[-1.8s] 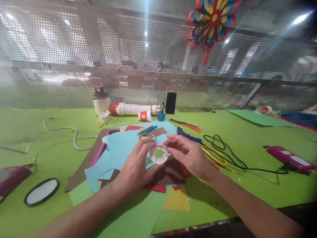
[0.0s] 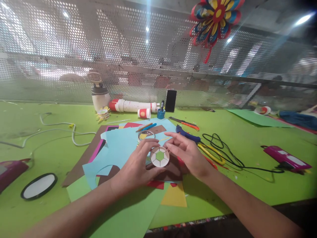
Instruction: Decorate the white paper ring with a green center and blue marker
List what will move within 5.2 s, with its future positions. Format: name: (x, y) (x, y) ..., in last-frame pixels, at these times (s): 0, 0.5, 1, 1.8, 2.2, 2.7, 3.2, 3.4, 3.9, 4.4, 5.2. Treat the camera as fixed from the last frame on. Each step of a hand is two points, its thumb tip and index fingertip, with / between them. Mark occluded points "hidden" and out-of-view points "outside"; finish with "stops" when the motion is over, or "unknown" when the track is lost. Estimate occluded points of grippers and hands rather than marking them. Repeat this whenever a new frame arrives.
white paper ring with green center: (159, 156) (160, 157) (159, 155) (160, 156) (159, 156) (160, 157) (158, 154) (158, 154) (160, 156) (158, 154) (151, 145)
left hand: (164, 166)/(162, 149) (164, 166)/(164, 149) (164, 164)/(162, 146) (164, 166)/(164, 147) (164, 167)/(163, 147) (164, 167)/(165, 148) (163, 165)/(159, 146) (163, 166)/(159, 146) (161, 168)/(166, 145) (160, 164)/(160, 147) (153, 152)/(152, 138)
right hand: (167, 146)/(164, 135) (161, 152)/(160, 137) (159, 156)/(159, 136) (161, 149)/(160, 135) (160, 154)/(160, 136) (162, 151)/(159, 137) (167, 145)/(164, 135) (164, 149)/(162, 137) (165, 151)/(161, 137) (172, 134)/(169, 129) (182, 138)/(181, 134)

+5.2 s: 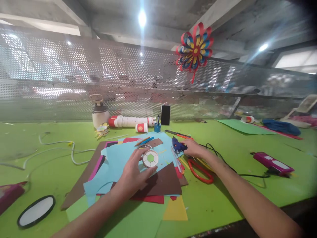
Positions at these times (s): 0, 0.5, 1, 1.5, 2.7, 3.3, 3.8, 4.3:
white paper ring with green center: (150, 159) (149, 157) (146, 156) (152, 163) (155, 165) (156, 167) stops
dark blue hot glue gun: (179, 145) (184, 139) (187, 135) (178, 141) (176, 147) stops
red and white paper cup: (142, 128) (142, 128) (142, 128) (142, 128) (142, 128) (131, 126) (86, 134) (127, 123)
left hand: (152, 166)/(151, 152) (152, 164)/(150, 150) (151, 162)/(147, 151) (154, 171)/(153, 156) (156, 175)/(155, 159) (159, 180)/(157, 163) (160, 182)/(157, 164) (157, 182)/(157, 167)
right hand: (179, 150)/(178, 146) (182, 142)/(181, 138) (184, 141)/(182, 143) (176, 144)/(175, 139) (164, 130)/(164, 129) (131, 122)/(133, 120) (92, 127)/(93, 125) (128, 120)/(129, 119)

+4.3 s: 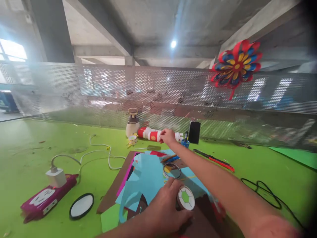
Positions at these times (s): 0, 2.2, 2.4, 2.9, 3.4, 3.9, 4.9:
white paper ring with green center: (186, 198) (184, 196) (185, 196) (183, 194) (179, 183) (180, 183) (181, 181)
dark blue hot glue gun: (230, 184) (230, 184) (230, 184) (230, 184) (230, 184) (219, 179) (231, 185)
red and white paper cup: (155, 136) (158, 142) stops
left hand: (187, 216)/(187, 194) (185, 212)/(186, 193) (185, 212)/(186, 193) (183, 209)/(185, 191) (183, 194)/(179, 175) stops
right hand: (156, 132)/(156, 131) (165, 146)/(166, 142) unknown

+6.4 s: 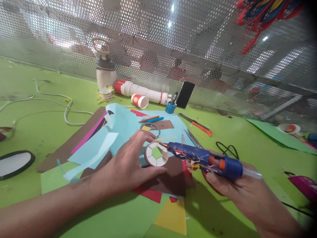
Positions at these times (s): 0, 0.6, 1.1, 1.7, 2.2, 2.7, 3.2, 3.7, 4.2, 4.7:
white paper ring with green center: (157, 153) (158, 153) (157, 151) (156, 151) (155, 150) (157, 152) (156, 146) (153, 142) (156, 148) (154, 147)
dark blue hot glue gun: (204, 159) (201, 162) (216, 148) (205, 141) (206, 146) stops
small blue paint jar: (171, 107) (171, 107) (171, 107) (171, 107) (171, 107) (169, 108) (177, 118) (172, 163) (175, 161) (175, 161)
black marker with blue tip: (174, 99) (174, 99) (174, 99) (174, 99) (174, 99) (174, 99) (186, 105) (178, 144) (182, 150) (186, 149)
left hand: (162, 167)/(157, 144) (160, 164)/(162, 145) (158, 164)/(158, 144) (157, 160)/(157, 141) (155, 159)/(155, 142) (154, 163)/(158, 146) (157, 156)/(155, 139) (158, 152)/(154, 135) (159, 158)/(158, 140) (158, 157)/(156, 140)
right hand: (199, 175)/(196, 169) (198, 177)/(195, 170) (205, 159)/(201, 153) (200, 144)/(202, 138) (208, 144)/(207, 135) (172, 99)/(175, 97) (179, 112)/(185, 103) (170, 166)/(183, 136) (179, 145)/(181, 144) (187, 146)/(185, 149)

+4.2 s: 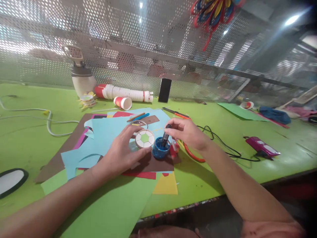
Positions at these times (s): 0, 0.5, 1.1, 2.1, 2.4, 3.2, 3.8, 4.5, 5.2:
white paper ring with green center: (145, 139) (143, 139) (144, 139) (150, 145) (149, 145) (147, 142) (148, 143) (158, 157) (158, 161)
black marker with blue tip: (165, 136) (168, 134) (171, 132) (182, 123) (183, 121) (175, 131) (179, 128) (179, 127) (184, 124)
left hand: (149, 146)/(145, 132) (148, 146)/(144, 133) (148, 146)/(144, 134) (153, 154)/(151, 139) (152, 153)/(149, 137) (151, 150)/(147, 136) (152, 151)/(149, 137) (160, 171)/(164, 150) (160, 174)/(163, 154)
right hand: (162, 132)/(164, 132) (168, 132)/(167, 134) (171, 134)/(168, 134) (194, 109)/(188, 116) (193, 109)/(190, 116) (178, 131)/(176, 131) (183, 121)/(183, 125) (182, 120)/(183, 123) (190, 115)/(188, 119)

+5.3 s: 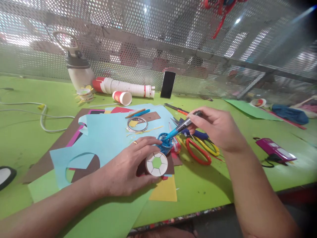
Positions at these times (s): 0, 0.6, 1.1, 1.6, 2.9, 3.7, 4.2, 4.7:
white paper ring with green center: (157, 163) (157, 163) (157, 163) (157, 159) (147, 148) (149, 152) stops
black marker with blue tip: (183, 126) (198, 119) (191, 126) (200, 124) (205, 133) (183, 148) (180, 149) (179, 148)
left hand: (159, 178)/(163, 156) (159, 178)/(163, 156) (159, 177)/(163, 156) (157, 176)/(161, 152) (149, 161)/(147, 140) (152, 165)/(150, 143) stops
right hand: (189, 117)/(187, 120) (203, 110)/(201, 115) (197, 116)/(196, 119) (212, 111)/(205, 111) (196, 136)/(194, 130) (171, 152)/(170, 144) stops

